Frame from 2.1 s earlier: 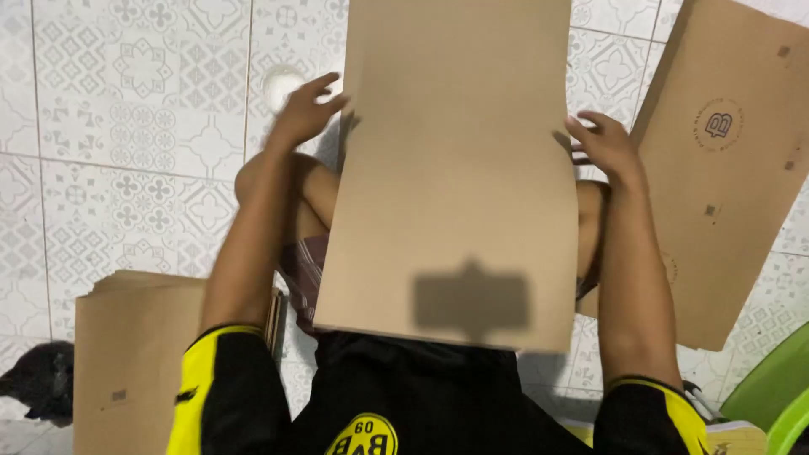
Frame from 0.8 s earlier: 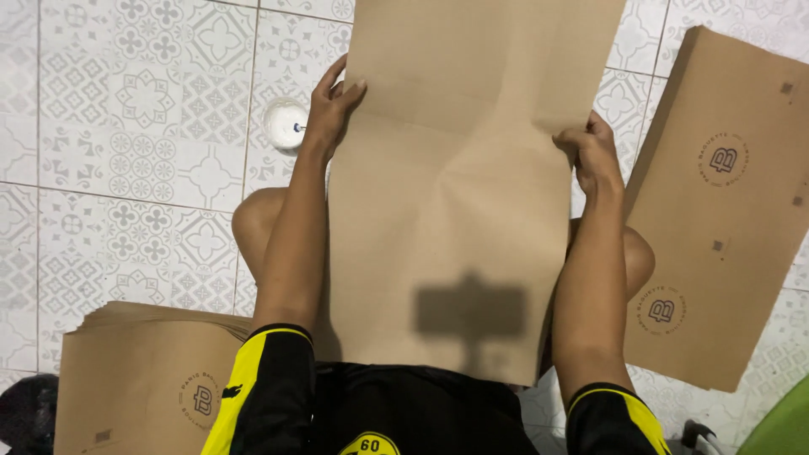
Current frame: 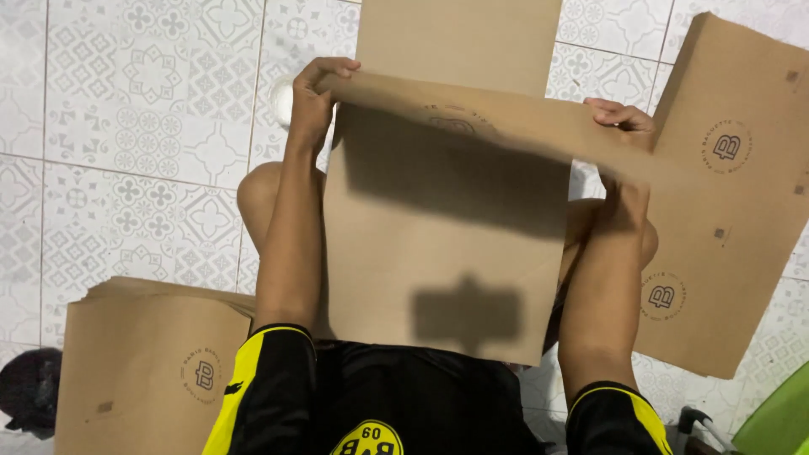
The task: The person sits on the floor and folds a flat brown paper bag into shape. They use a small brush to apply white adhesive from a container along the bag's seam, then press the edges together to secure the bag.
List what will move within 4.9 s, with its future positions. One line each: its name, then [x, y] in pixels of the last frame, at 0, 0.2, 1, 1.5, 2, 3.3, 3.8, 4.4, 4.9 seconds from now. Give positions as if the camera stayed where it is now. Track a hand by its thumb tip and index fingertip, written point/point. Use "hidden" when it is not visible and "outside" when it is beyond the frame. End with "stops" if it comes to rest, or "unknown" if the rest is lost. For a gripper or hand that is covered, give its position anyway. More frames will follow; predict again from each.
brown paper bag sheet with logo: [455, 196] [442, 209] [447, 226] [421, 235] [410, 231] [448, 230] [462, 234] [473, 235] [464, 233]
left hand: [345, 96]/[345, 80] [344, 89]/[343, 78] [335, 134]/[332, 100] [325, 137]/[326, 109] [323, 114]/[317, 106] [501, 139]/[494, 128] [525, 150]/[514, 130] [574, 150]/[569, 149] [626, 166]/[628, 164]
right hand: [594, 122]/[602, 119] [594, 132]/[604, 127] [596, 155]/[608, 131] [423, 175]/[419, 118] [428, 159]/[431, 134] [510, 160]/[526, 139] [577, 169]/[600, 159] [582, 170]/[631, 150] [593, 175]/[641, 145]

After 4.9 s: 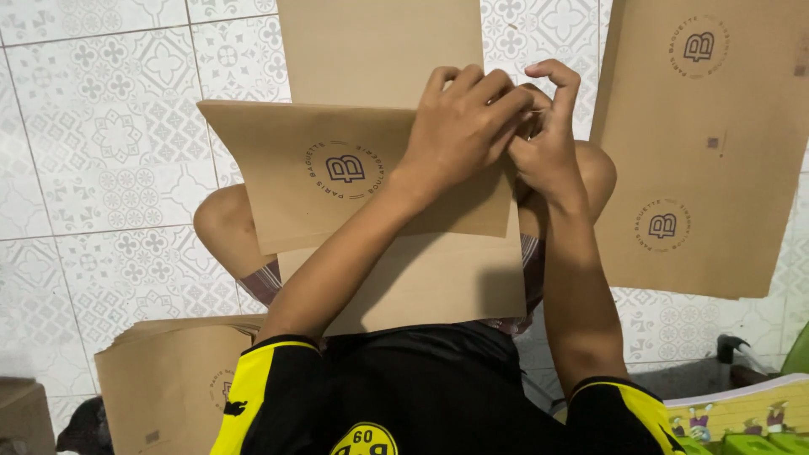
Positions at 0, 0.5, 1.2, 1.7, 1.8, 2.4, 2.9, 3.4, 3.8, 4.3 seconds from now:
brown paper bag sheet with logo: [386, 212] [381, 219] [348, 210] [323, 219] [320, 218] [347, 194] [384, 179] [374, 197] [373, 202] [363, 153]
left hand: [517, 104]/[517, 101] [382, 125]/[379, 121] [210, 111]/[194, 106] [207, 106]/[216, 101] [204, 108]/[202, 101] [161, 93]/[182, 97] [223, 60]/[222, 67] [262, 220]/[283, 200] [278, 264]/[287, 258] [231, 178]/[219, 163]
right hand: [501, 121]/[530, 78] [497, 108]/[506, 105] [486, 70]/[484, 68] [250, 128]/[261, 113] [219, 120]/[232, 119] [461, 49]/[468, 41] [532, 24]/[519, 17] [515, 180]/[490, 171] [501, 234]/[481, 237] [504, 137]/[533, 88]

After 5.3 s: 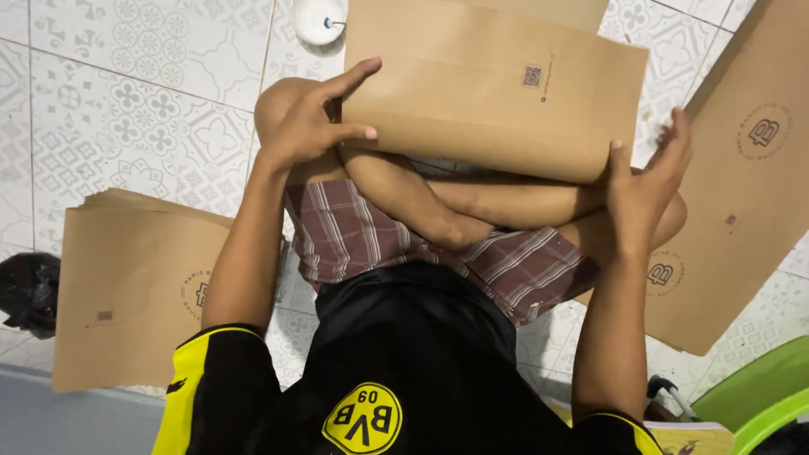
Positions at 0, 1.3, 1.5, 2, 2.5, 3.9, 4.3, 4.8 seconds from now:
brown paper bag sheet with logo: [490, 91] [474, 119] [478, 121] [488, 115] [494, 116] [510, 118] [516, 115] [523, 115]
left hand: [376, 136]/[375, 62] [382, 133]/[377, 126] [383, 131]/[378, 129] [384, 117]/[380, 120] [441, 118]/[434, 120] [547, 160]/[543, 155] [571, 167]/[569, 162] [602, 169]/[604, 164]
right hand: [623, 143]/[679, 110] [436, 152]/[431, 126] [436, 152]/[433, 134] [491, 166]/[500, 126] [498, 166]/[508, 143] [597, 189]/[614, 169] [603, 182]/[611, 173] [618, 174]/[638, 171]

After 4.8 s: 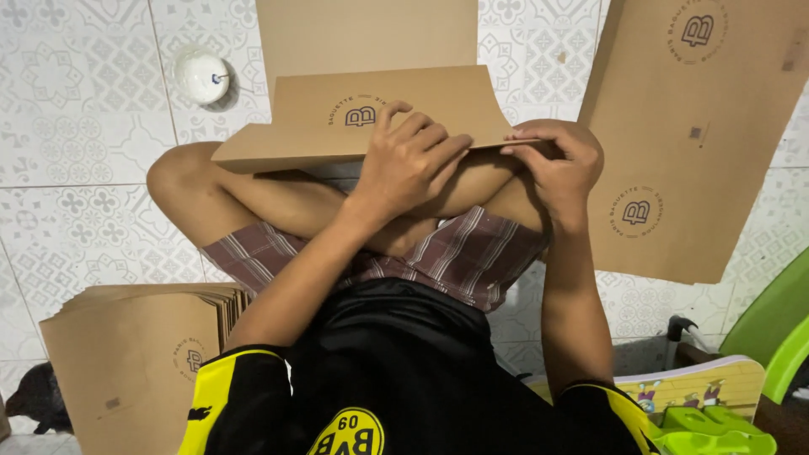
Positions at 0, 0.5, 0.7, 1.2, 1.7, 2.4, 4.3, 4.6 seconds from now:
brown paper bag sheet with logo: [377, 118] [380, 114] [379, 119] [361, 128] [334, 127] [324, 129] hidden outside
left hand: [464, 147]/[465, 141] [480, 145]/[474, 148] [429, 155]/[430, 154] [240, 180]/[248, 179] [227, 191]/[222, 189] [226, 188]/[223, 188] outside/[150, 15] [193, 32]/[185, 50]
right hand: [497, 142]/[516, 134] [507, 150]/[517, 145] [513, 156]/[522, 151] [504, 160]/[507, 160] [483, 164]/[485, 157] [248, 191]/[240, 185] outside [519, 15]/outside

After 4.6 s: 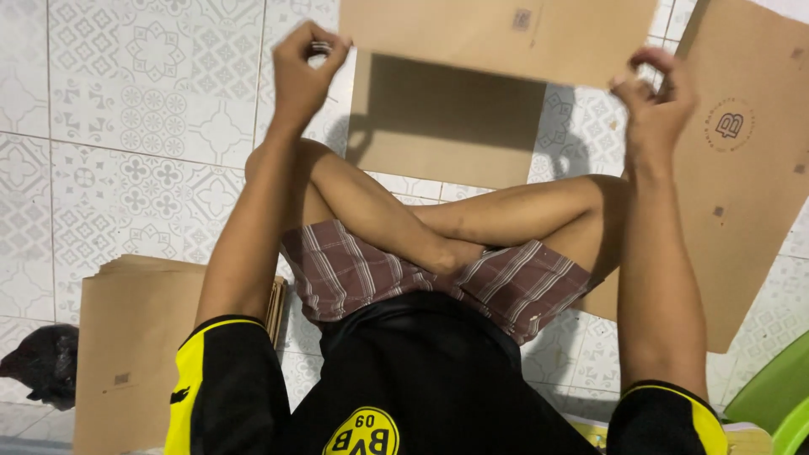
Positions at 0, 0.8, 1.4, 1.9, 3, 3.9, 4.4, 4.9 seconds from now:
brown paper bag sheet with logo: [499, 32] [464, 62] [457, 63] [455, 75] [434, 32] [434, 32] [434, 32] [441, 36]
small glue brush: [313, 84] [313, 84] [313, 84] [313, 84] [313, 84] [308, 81] [314, 78] [349, 61]
left hand: [346, 39]/[335, 52] [375, 71]/[350, 65] [368, 89]/[368, 94] [371, 139]/[366, 123] [245, 135]/[250, 132] [270, 94]/[272, 94] [259, 91]/[263, 97] [352, 125]/[351, 112]
right hand: [613, 80]/[639, 51] [547, 97]/[569, 102] [564, 108]/[559, 105] [521, 148]/[525, 125] [341, 92]/[341, 75] [314, 76]/[320, 84] [315, 77]/[321, 79] [357, 67]/[356, 75]

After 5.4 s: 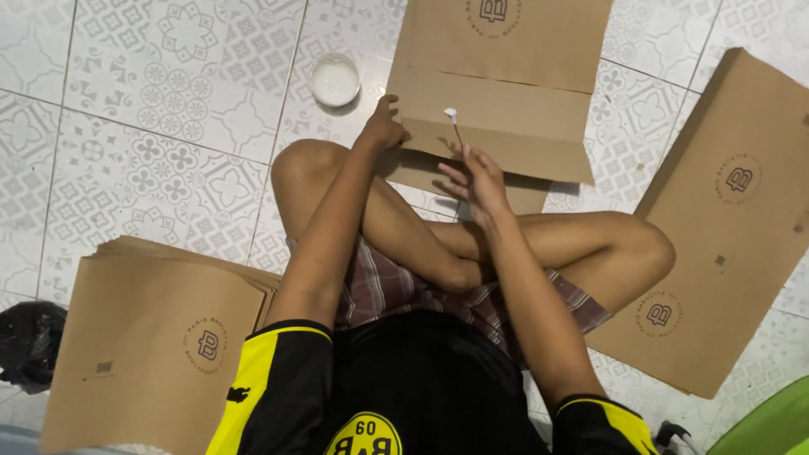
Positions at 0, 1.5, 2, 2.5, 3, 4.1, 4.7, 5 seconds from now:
brown paper bag sheet with logo: [496, 70] [504, 86] [504, 86] [504, 86] [504, 86] [515, 102] [508, 105] [487, 104]
small glue brush: [458, 134] [349, 60] [358, 57] [363, 49] [458, 101] [482, 151] [511, 166] [577, 100]
left hand: [411, 140]/[396, 103] [335, 93]/[336, 100] [339, 85]/[341, 87] [351, 87]/[354, 89] [424, 126]/[408, 114] [432, 123]/[414, 117] [420, 105]/[419, 102] [405, 88]/[402, 85]
right hand: [465, 144]/[457, 147] [353, 57]/[358, 65] [368, 54]/[376, 67] [368, 52]/[369, 57] [468, 109]/[464, 113] [490, 161]/[484, 164] [527, 167]/[524, 169] [587, 106]/[585, 110]

